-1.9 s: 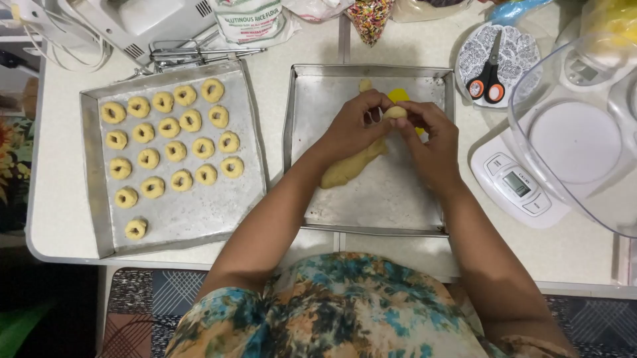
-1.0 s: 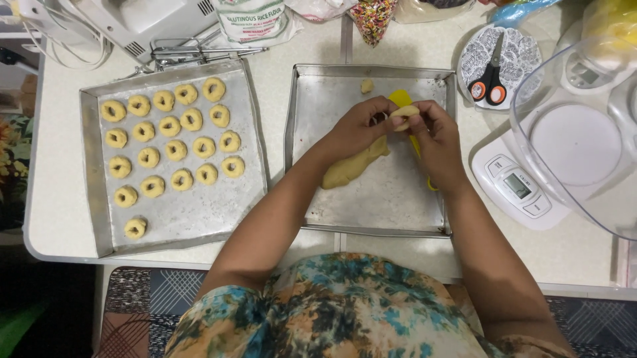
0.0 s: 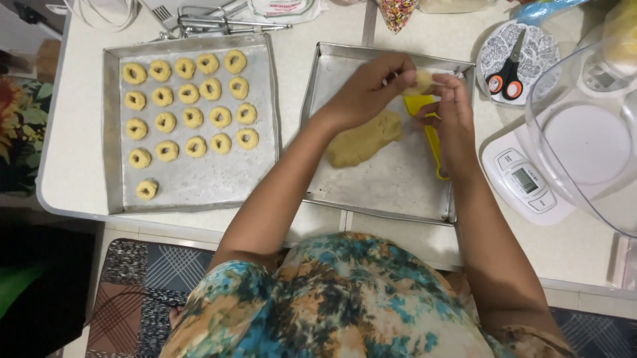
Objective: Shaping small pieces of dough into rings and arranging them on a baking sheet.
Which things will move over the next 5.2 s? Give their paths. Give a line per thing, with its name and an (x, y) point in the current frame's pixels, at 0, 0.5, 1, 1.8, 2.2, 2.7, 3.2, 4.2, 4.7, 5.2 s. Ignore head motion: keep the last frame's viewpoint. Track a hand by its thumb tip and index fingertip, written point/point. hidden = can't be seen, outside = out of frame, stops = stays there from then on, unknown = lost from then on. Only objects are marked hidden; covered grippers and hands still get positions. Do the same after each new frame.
small dough ring: (419, 82) (177, 173) (173, 182) stops
small piece of dough: hidden hidden hidden hidden hidden hidden hidden (406, 128) (431, 131) (459, 134)
yellow plastic spatula: (430, 129) (430, 129) (430, 129) (428, 107) (432, 102) (420, 121) (401, 102) (424, 102) (460, 110) (460, 110)
left hand: (416, 74)/(405, 88) (175, 169)/(176, 174) (172, 183)/(162, 179) (383, 129)/(390, 110) (388, 134)/(388, 122) (396, 129)/(391, 121) (396, 127)/(389, 121) (395, 119)/(387, 115) (394, 125)/(386, 116) (390, 124)/(384, 116)
right hand: (448, 89)/(435, 79) (431, 97)/(443, 78) (428, 100)/(439, 82) (423, 113)/(438, 92) (426, 108)/(433, 85) (420, 124)/(422, 117) (409, 121)/(403, 128) (413, 119)/(415, 120) (409, 138)/(393, 113) (459, 140)/(447, 128)

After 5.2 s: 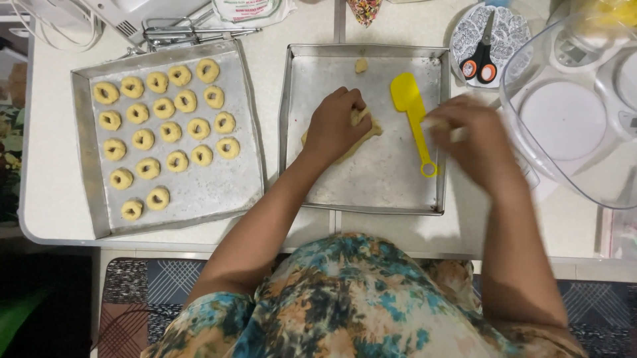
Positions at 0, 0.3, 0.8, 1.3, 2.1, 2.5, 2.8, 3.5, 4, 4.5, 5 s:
small piece of dough: (434, 123) (588, 101) (568, 118) (568, 118) (568, 118) (568, 118) (568, 118) (567, 118) (463, 77) (383, 96) (376, 88)
left hand: (367, 119)/(361, 112) (369, 118)/(362, 115) (367, 117)/(365, 102) (369, 116)/(361, 106) (367, 109)/(363, 110) (367, 110)/(362, 106) (368, 111)/(362, 101) (368, 118)/(362, 100) (380, 89)/(378, 74) (380, 104)/(382, 88) (370, 90)/(367, 89)
right hand: (436, 129)/(424, 118) (581, 104)/(584, 97) (397, 104)/(397, 86) (388, 102)/(381, 96) (388, 101)/(380, 97) (388, 102)/(380, 97) (394, 98)/(385, 92) (564, 125)/(573, 103) (456, 88)/(463, 73) (380, 99)/(385, 88) (379, 96)/(380, 79)

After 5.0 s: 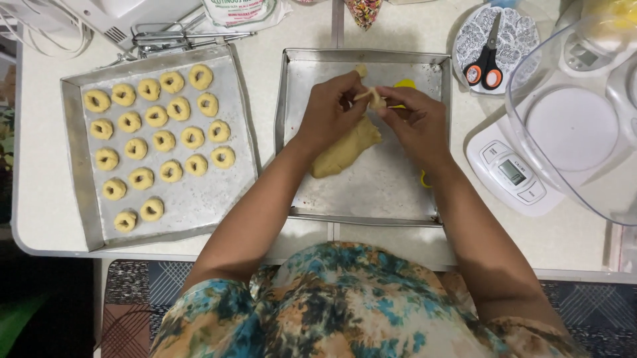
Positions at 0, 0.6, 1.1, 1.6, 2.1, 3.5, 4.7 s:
small piece of dough: (374, 98) (380, 97) (383, 110) (375, 101) (382, 105) stops
left hand: (368, 99)/(365, 98) (384, 107)/(380, 91) (378, 111)/(378, 102) (377, 104)/(382, 79) (379, 114)/(372, 109) (379, 116)/(372, 110) (378, 111)/(376, 102)
right hand: (377, 106)/(378, 88) (375, 110)/(384, 86) (386, 104)/(388, 98) (373, 113)/(380, 80) (388, 103)/(377, 97) (377, 108)/(373, 86) (386, 101)/(385, 97)

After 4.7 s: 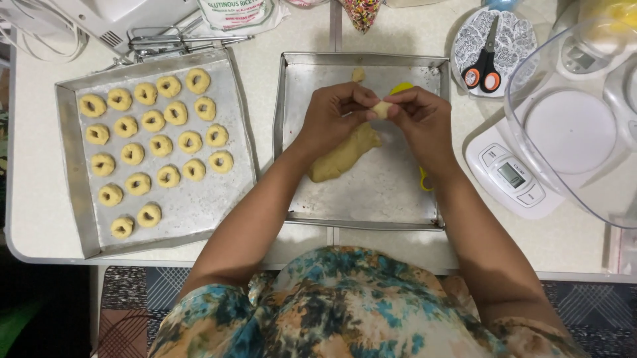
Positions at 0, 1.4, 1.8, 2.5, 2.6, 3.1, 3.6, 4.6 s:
left hand: (378, 114)/(376, 105) (380, 107)/(380, 87) (381, 117)/(377, 105) (375, 106)/(370, 95) (375, 109)/(370, 97) (378, 107)/(378, 97) (378, 102)/(384, 92) (383, 108)/(372, 86)
right hand: (386, 104)/(385, 100) (396, 99)/(387, 74) (389, 106)/(391, 99) (372, 115)/(375, 96) (369, 116)/(375, 95) (382, 110)/(384, 93) (391, 99)/(383, 91) (379, 106)/(381, 86)

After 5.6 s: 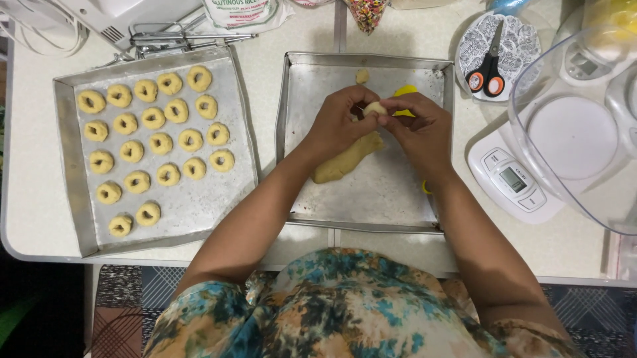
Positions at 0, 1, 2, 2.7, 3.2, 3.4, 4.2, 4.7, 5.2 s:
small piece of dough: (375, 110) (383, 105) (387, 104) (385, 107) (386, 103) (389, 108) (387, 114) (381, 104) (382, 107)
left hand: (380, 113)/(381, 107) (389, 108)/(387, 108) (389, 108)/(387, 108) (388, 111)/(391, 112) (389, 103)/(400, 107) (394, 101)/(402, 118) (389, 101)/(394, 126) (388, 112)/(385, 109) (382, 112)/(384, 107)
right hand: (377, 115)/(382, 101) (383, 109)/(384, 92) (389, 103)/(383, 106) (393, 104)/(381, 113) (387, 110)/(384, 111) (391, 108)/(385, 109) (406, 98)/(388, 109) (387, 107)/(385, 98) (386, 108)/(385, 94)

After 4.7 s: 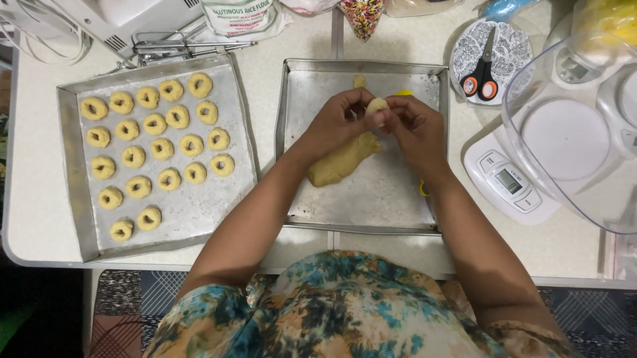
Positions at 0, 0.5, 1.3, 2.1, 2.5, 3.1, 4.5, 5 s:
small piece of dough: (377, 108) (379, 111) (379, 112) (377, 114) (292, 105) (182, 219) (182, 213) (182, 213)
yellow plastic spatula: (422, 187) (422, 187) (422, 187) (422, 187) (422, 187) (422, 187) (403, 116) (415, 111)
left hand: (384, 116)/(382, 113) (378, 116)/(380, 111) (379, 111)/(382, 118) (379, 109)/(380, 122) (294, 102)/(292, 116) (172, 210)/(169, 240) (370, 167)/(379, 129) (377, 150)/(371, 137)
right hand: (383, 111)/(381, 103) (382, 112)/(381, 99) (392, 105)/(385, 98) (386, 108)/(375, 98) (396, 106)/(398, 88) (391, 111)/(393, 92) (403, 117)/(409, 100) (408, 106)/(420, 81)

